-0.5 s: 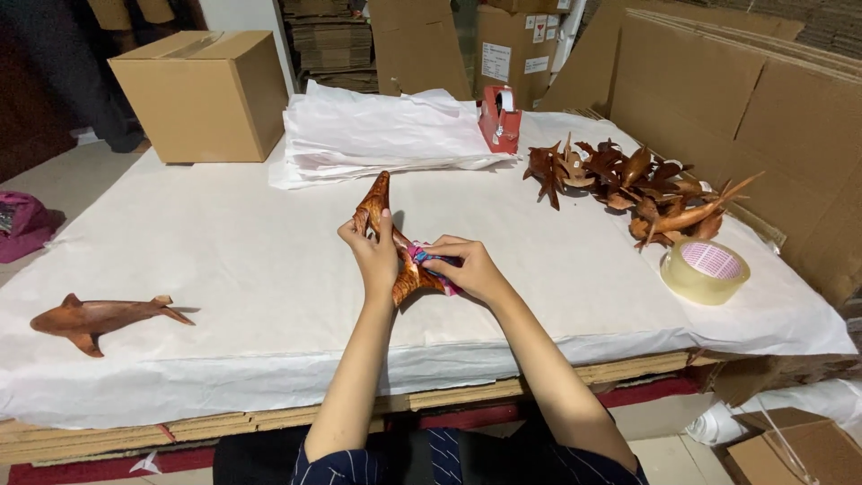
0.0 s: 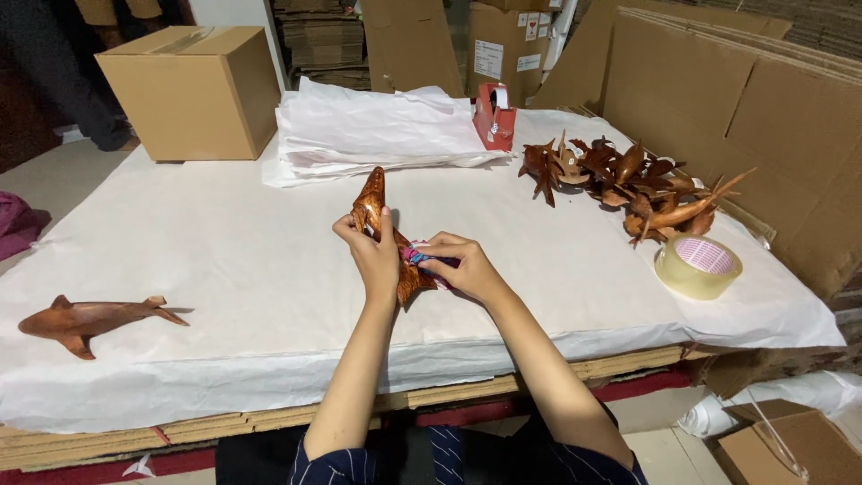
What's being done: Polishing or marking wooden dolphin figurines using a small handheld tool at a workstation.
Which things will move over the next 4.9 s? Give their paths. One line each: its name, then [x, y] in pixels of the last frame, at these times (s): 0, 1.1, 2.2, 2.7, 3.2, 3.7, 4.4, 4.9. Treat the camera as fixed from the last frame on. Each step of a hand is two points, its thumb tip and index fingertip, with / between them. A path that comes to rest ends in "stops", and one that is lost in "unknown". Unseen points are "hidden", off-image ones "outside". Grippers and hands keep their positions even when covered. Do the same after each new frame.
glossy wooden dolphin figurine with white label: [393, 240] [393, 232] [419, 255] [417, 257] [436, 264] [460, 247] [452, 222] [425, 213]
pink multicolored polishing cloth: [423, 260] [443, 270] [456, 217] [465, 232] [481, 230] [519, 215] [488, 234] [484, 218]
left hand: [384, 212]/[360, 218] [368, 202]/[367, 201] [428, 216]/[430, 211] [432, 221]/[432, 218] [454, 218]/[468, 228] [471, 260]/[470, 232] [434, 242]/[435, 197] [413, 233]/[411, 195]
right hand: [418, 265]/[412, 250] [433, 262]/[424, 262] [464, 208]/[458, 195] [459, 205]/[455, 221] [496, 202]/[479, 236] [547, 203]/[519, 207] [506, 200]/[501, 185] [491, 207]/[496, 184]

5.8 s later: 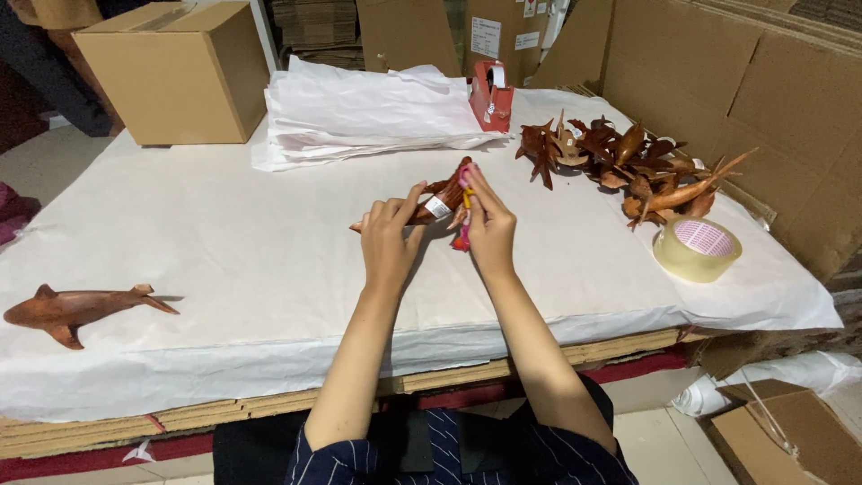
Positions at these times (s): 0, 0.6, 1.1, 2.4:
glossy wooden dolphin figurine with white label: [432, 206] [429, 200] [460, 219] [411, 199]
pink multicolored polishing cloth: [465, 207] [462, 208] [503, 196] [475, 213]
left hand: [421, 227]/[420, 186] [416, 225]/[417, 182] [463, 229]/[464, 203] [397, 223]/[391, 176]
right hand: [470, 194]/[463, 170] [468, 201]/[456, 186] [510, 185]/[497, 178] [480, 192]/[475, 190]

